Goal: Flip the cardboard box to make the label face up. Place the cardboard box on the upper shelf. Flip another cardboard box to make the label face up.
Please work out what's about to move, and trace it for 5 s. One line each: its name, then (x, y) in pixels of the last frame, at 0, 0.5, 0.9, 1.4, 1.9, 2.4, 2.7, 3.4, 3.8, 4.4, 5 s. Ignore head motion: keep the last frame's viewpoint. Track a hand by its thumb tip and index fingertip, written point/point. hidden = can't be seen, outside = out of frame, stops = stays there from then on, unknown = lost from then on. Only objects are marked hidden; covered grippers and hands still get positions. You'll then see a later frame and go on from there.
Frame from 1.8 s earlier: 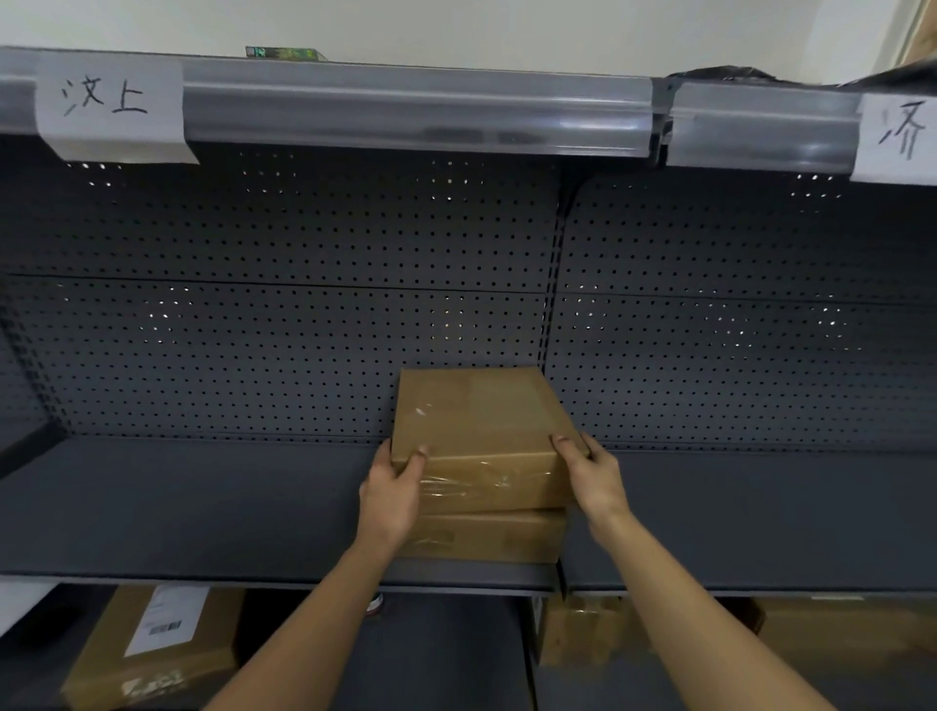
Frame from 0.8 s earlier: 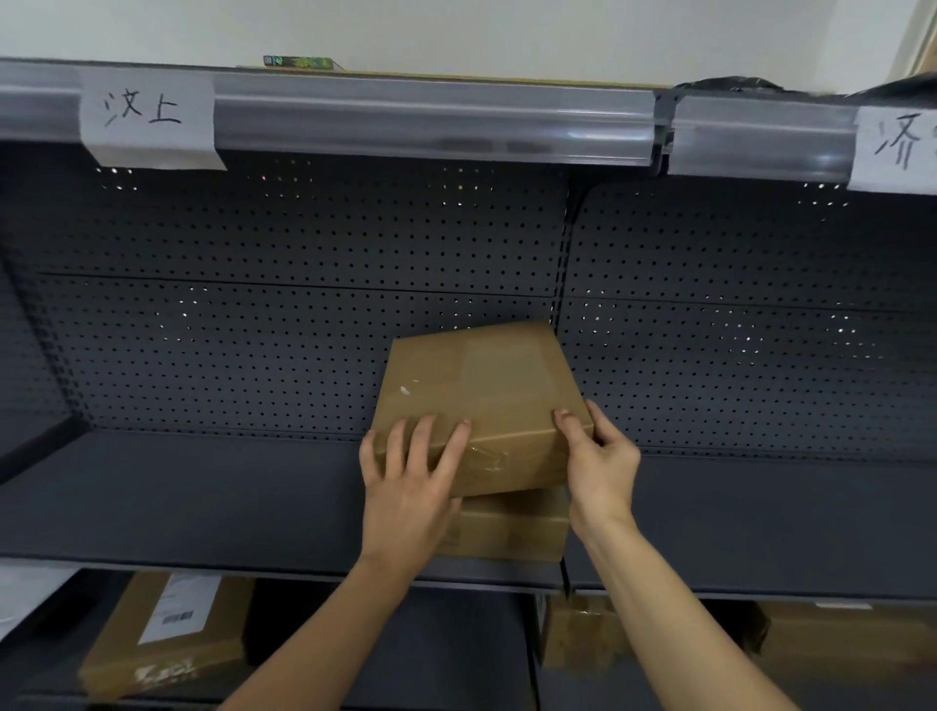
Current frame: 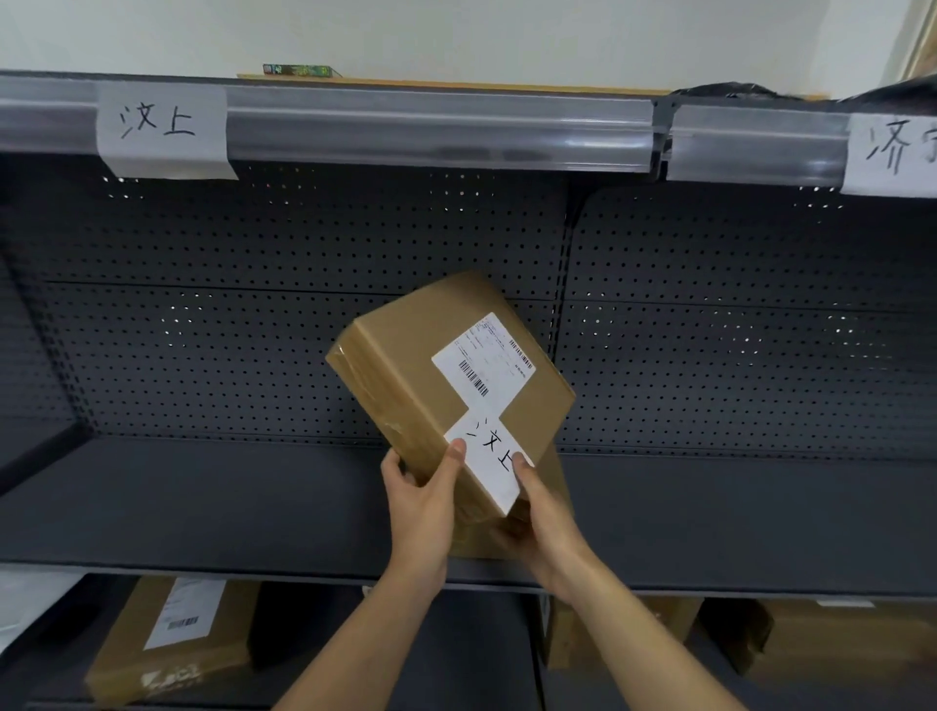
brown cardboard box labeled 汶上: (451, 388) (461, 380) (468, 395) (468, 404) (454, 397) (436, 355) (379, 179) (260, 6) (259, 65) (272, 79) (238, 65)
left hand: (464, 442)/(421, 431) (456, 464)/(398, 432) (374, 460)/(359, 434) (380, 478)/(356, 457) (353, 506)/(309, 437) (268, 519)/(208, 418) (129, 329)/(38, 236) outside outside/(58, 2) outside (247, 246)/(244, 215)
right hand: (510, 458)/(488, 462) (535, 444)/(526, 431) (554, 427)/(563, 411) (559, 434)/(570, 410) (586, 440)/(589, 403) (600, 432)/(591, 364) (538, 226)/(526, 175) outside outside/(265, 24) outside/(308, 46) (333, 196)/(360, 163)

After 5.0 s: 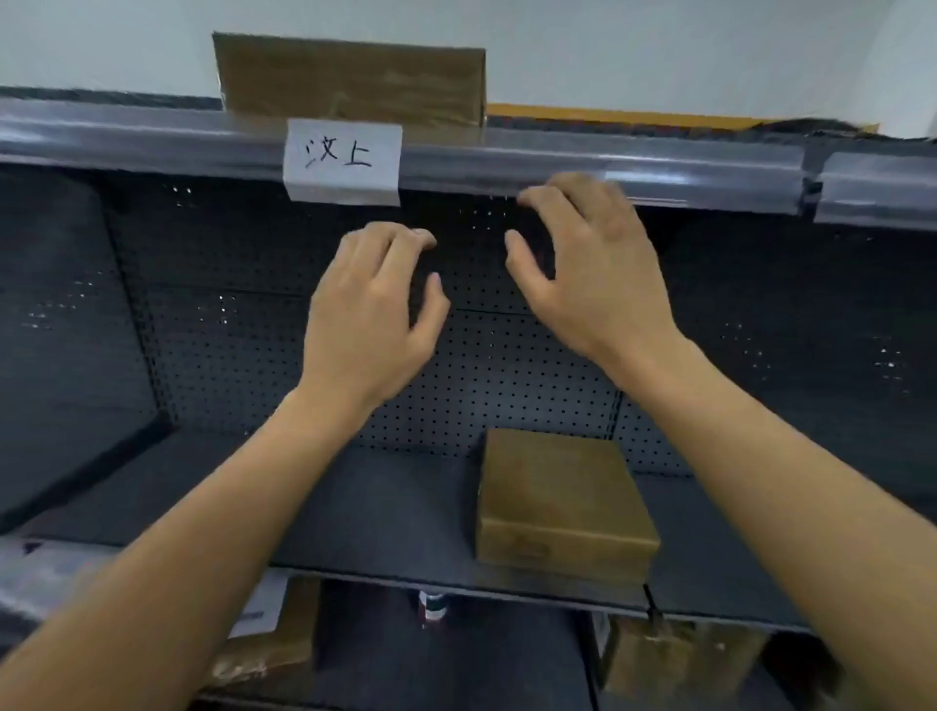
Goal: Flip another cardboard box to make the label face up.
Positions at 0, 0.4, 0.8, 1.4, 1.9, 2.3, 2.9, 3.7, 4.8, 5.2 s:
brown cardboard box labeled 济宁: (562, 503) (562, 503) (562, 503) (575, 499) (577, 473) (565, 450) (607, 451) (586, 439) (565, 459) (577, 468)
left hand: (431, 274)/(422, 245) (525, 477)/(510, 447) (523, 520)/(497, 490) (549, 524)/(502, 477) (539, 551)/(496, 479) (546, 534)/(487, 479) (588, 547)/(526, 488) (579, 448)/(557, 428) (467, 474)/(481, 462) (462, 475)/(449, 457)
right hand: (514, 233)/(528, 202) (580, 459)/(593, 428) (615, 524)/(630, 498) (615, 515)/(646, 492) (624, 476)/(644, 433) (627, 478)/(651, 458) (568, 495)/(617, 474) (573, 545)/(624, 452) (651, 478)/(629, 483) (661, 483)/(643, 475)

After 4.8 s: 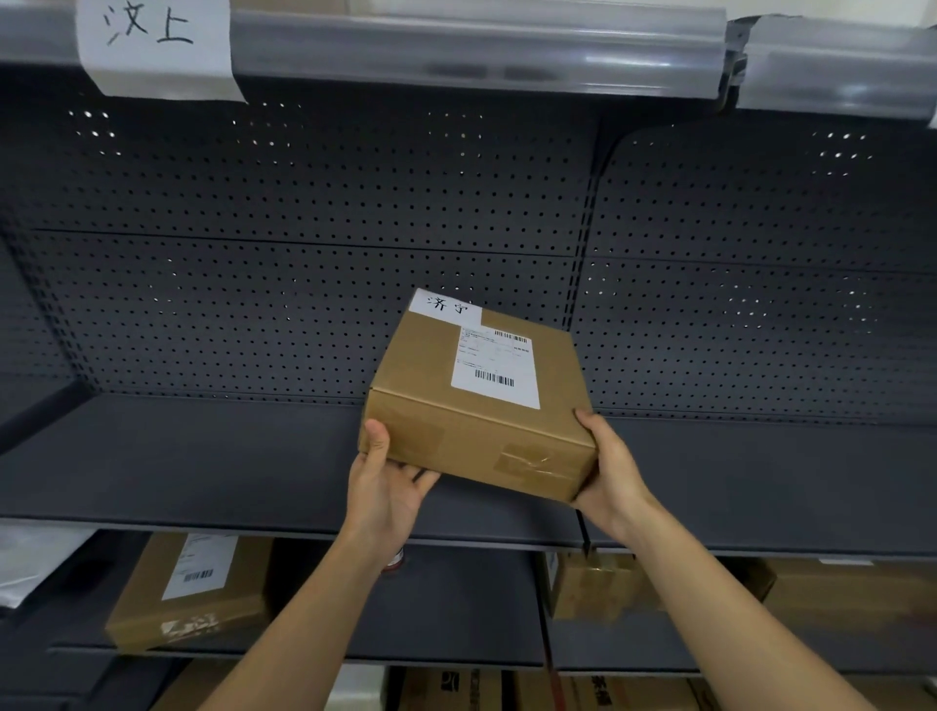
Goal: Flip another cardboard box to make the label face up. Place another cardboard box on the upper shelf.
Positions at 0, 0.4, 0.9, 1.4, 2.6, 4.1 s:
brown cardboard box labeled 济宁: (480, 396) (494, 406) (495, 405) (548, 381) outside outside
left hand: (376, 417)/(398, 405) (374, 420)/(366, 401) (412, 443)/(401, 398) (436, 444)/(407, 378) outside outside
right hand: (575, 411)/(554, 418) (585, 416)/(570, 410) (589, 425)/(586, 402) (664, 463)/(669, 414) outside outside

